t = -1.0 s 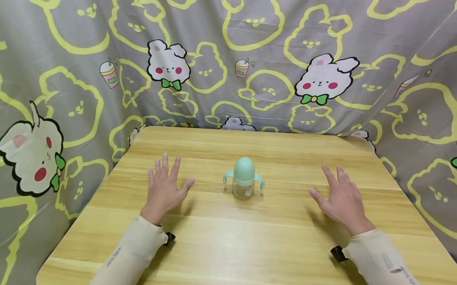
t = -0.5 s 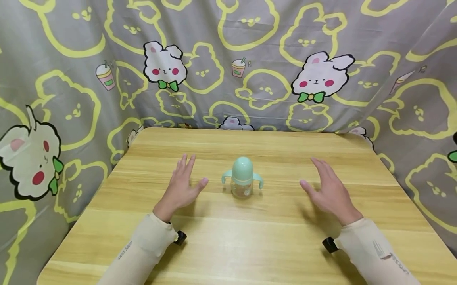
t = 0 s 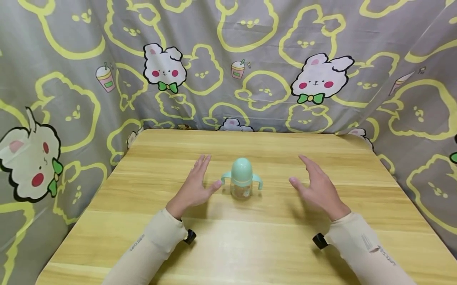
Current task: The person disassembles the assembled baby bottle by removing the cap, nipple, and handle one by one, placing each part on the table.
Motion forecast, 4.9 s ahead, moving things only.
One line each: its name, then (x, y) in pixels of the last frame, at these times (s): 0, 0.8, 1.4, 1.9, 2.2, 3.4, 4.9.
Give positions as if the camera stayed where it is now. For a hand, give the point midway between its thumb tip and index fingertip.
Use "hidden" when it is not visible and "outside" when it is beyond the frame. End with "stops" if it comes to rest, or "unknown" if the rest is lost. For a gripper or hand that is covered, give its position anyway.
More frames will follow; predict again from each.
left hand: (215, 169) (221, 172) (226, 173) (227, 172) (229, 171) (238, 175) (239, 174)
right hand: (296, 167) (286, 165) (278, 163) (270, 161) (267, 161) (252, 162) (243, 163)

